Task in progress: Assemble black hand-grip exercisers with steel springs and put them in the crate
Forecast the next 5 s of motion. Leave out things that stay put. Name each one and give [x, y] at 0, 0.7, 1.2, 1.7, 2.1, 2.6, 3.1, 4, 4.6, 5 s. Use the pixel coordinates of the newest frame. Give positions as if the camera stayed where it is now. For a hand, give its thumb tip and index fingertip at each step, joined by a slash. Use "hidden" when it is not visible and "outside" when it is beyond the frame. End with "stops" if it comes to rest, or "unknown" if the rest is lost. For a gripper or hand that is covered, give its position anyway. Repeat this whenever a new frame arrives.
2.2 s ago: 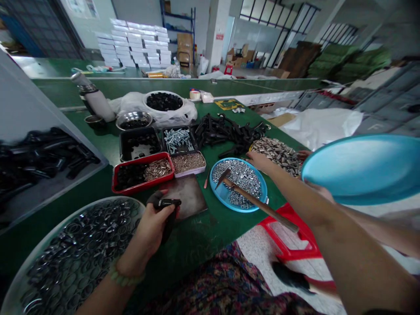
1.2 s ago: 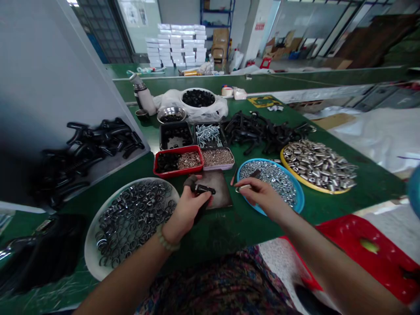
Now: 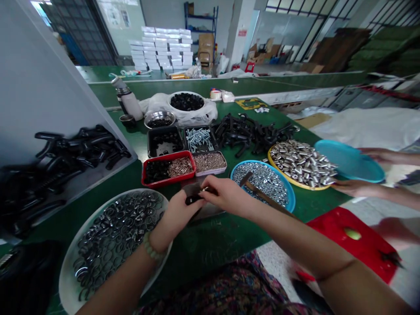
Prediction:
curved black gripper handle: [191, 200] [198, 209] [197, 231] [196, 232] [191, 235] [198, 228] [194, 202] [194, 202] [194, 202] [201, 203]
steel coil spring: [202, 192] [189, 183] [197, 197] [200, 199] [203, 202] [197, 199] [207, 193] stops
long black hooked gripper handle: hidden [243, 165] [222, 211] [223, 225] [237, 234] [215, 224] [195, 186] [195, 186] [195, 186] [201, 185]
left hand: [207, 200]/[205, 191] [193, 187]/[193, 194] [201, 205]/[197, 207] [204, 206]/[202, 209] [204, 211]/[194, 217] [197, 201]/[195, 202] [183, 178]/[184, 180] [178, 163]/[179, 165] [195, 190]/[197, 188] [198, 195]/[198, 195]
right hand: [201, 193]/[203, 190] [239, 159]/[241, 156] [224, 189]/[215, 201] [213, 192]/[215, 206] [208, 196]/[217, 209] [204, 181]/[201, 196] [184, 164]/[183, 164] [212, 185]/[211, 187] [231, 190]/[228, 180] [258, 193]/[256, 186]

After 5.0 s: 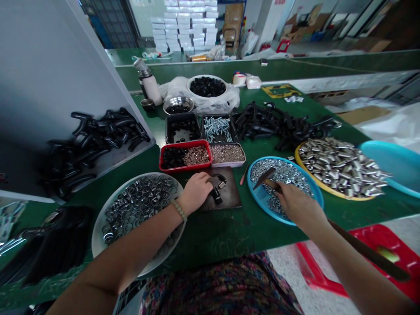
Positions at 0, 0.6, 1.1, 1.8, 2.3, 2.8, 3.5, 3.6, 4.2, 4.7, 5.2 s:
wooden-handled hammer: [304, 207] [252, 204] [300, 201] [297, 196] [297, 196] [297, 196] [297, 196] [297, 196] [288, 204] [260, 192] [262, 200]
long black hooked gripper handle: [217, 177] [220, 177] [221, 177] [224, 197] [224, 197] [224, 197] [224, 197] [223, 196] [225, 198] stops
left hand: [212, 185]/[212, 186] [207, 194]/[210, 178] [212, 191]/[218, 185] [223, 148]/[221, 150] [224, 148]/[221, 151] [216, 168]/[215, 169] [217, 185]/[214, 184] [217, 185]/[214, 183] [215, 195]/[217, 189] [214, 196]/[216, 191] [206, 181]/[204, 181]
right hand: [279, 192]/[277, 184] [234, 189]/[227, 180] [276, 182]/[276, 172] [228, 150]/[228, 150] [229, 170]/[225, 170] [223, 173]/[223, 174] [253, 175]/[247, 168] [267, 179]/[261, 173] [273, 193]/[268, 182] [248, 188]/[241, 173] [248, 193]/[240, 177]

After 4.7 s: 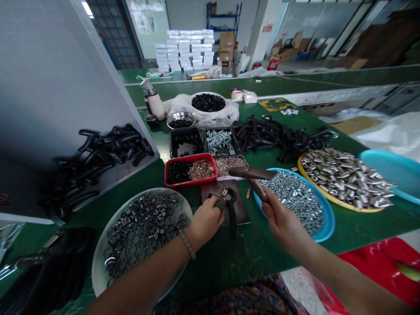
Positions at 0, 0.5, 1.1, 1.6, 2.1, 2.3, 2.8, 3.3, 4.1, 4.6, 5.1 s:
wooden-handled hammer: [272, 208] [275, 217] [307, 208] [313, 217] [313, 217] [313, 217] [313, 217] [313, 217] [267, 227] [305, 215] [307, 231]
curved black gripper handle: [217, 200] [217, 204] [218, 210] [218, 210] [219, 207] [219, 208] [219, 210] [218, 208] [217, 204] [217, 210] [219, 210]
left hand: [222, 213]/[224, 206] [214, 197]/[211, 196] [228, 161]/[226, 163] [220, 194]/[221, 194] [220, 211]/[224, 203] [220, 211]/[223, 203] [225, 198]/[224, 198] [226, 207]/[226, 206] [214, 227]/[219, 217] [191, 172]/[190, 172] [192, 162]/[193, 164]
right hand: [257, 203]/[248, 188] [258, 208]/[248, 192] [290, 200]/[288, 185] [245, 193]/[245, 195] [239, 193]/[238, 194] [235, 188]/[237, 190] [250, 196]/[246, 188] [275, 205]/[270, 196] [256, 218]/[245, 201] [289, 206]/[287, 191] [234, 213]/[239, 213]

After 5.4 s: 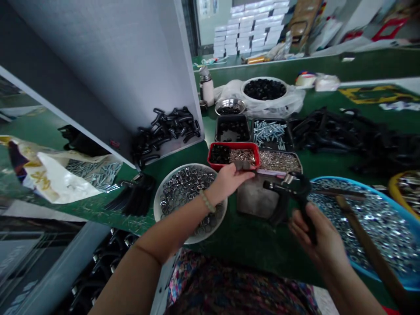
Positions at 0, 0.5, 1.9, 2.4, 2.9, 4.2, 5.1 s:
stack of black hand-grip exercisers: [135, 195] [135, 195] [132, 196] [80, 301] outside [128, 297] [138, 276]
left hand: [255, 172]/[255, 166] [258, 191]/[260, 181] [123, 183]/[128, 196] [65, 290]/[78, 301] [88, 311]/outside [95, 305]/[128, 308] [135, 297]/[139, 294]
right hand: [302, 202]/[303, 214] [301, 204]/[294, 214] [126, 185]/[134, 192] [51, 307]/[73, 300] [84, 314]/outside [116, 283]/[120, 281] [135, 274]/[142, 271]

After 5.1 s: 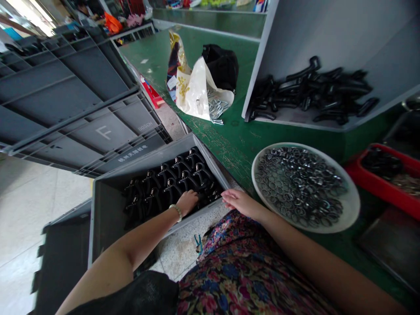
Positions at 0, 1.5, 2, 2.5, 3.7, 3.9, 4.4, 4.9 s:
left hand: [197, 204]/[199, 205] outside outside outside outside outside outside outside
right hand: [221, 197]/[221, 198] outside outside outside outside outside unknown

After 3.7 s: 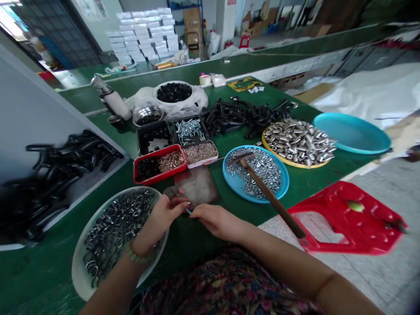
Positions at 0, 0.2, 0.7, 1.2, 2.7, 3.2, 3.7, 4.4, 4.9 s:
black adjustment knob: [194, 215] [218, 203] [264, 175] [253, 186] [199, 206] [201, 212] [204, 202] [204, 214] [207, 200]
silver bolt: [188, 210] [211, 197] [259, 170] [249, 179] [189, 198] [191, 208] [192, 198] [196, 195] [198, 194]
small steel washer: hidden hidden hidden [251, 182] [194, 200] [196, 209] [198, 200] [201, 198] [202, 197]
left hand: [189, 203]/[183, 194] [208, 185]/[199, 176] [238, 173]/[242, 176] [239, 175]/[242, 178] [187, 202]/[190, 193] [187, 208]/[190, 202] [178, 201]/[189, 195] [181, 207]/[188, 208] [113, 167]/[124, 167]
right hand: [201, 222]/[188, 219] [223, 208]/[210, 195] [267, 178]/[264, 171] [257, 187]/[254, 181] [207, 207]/[193, 204] [200, 213]/[198, 208] [203, 206]/[202, 197] [204, 214]/[201, 207] [207, 201]/[206, 196]

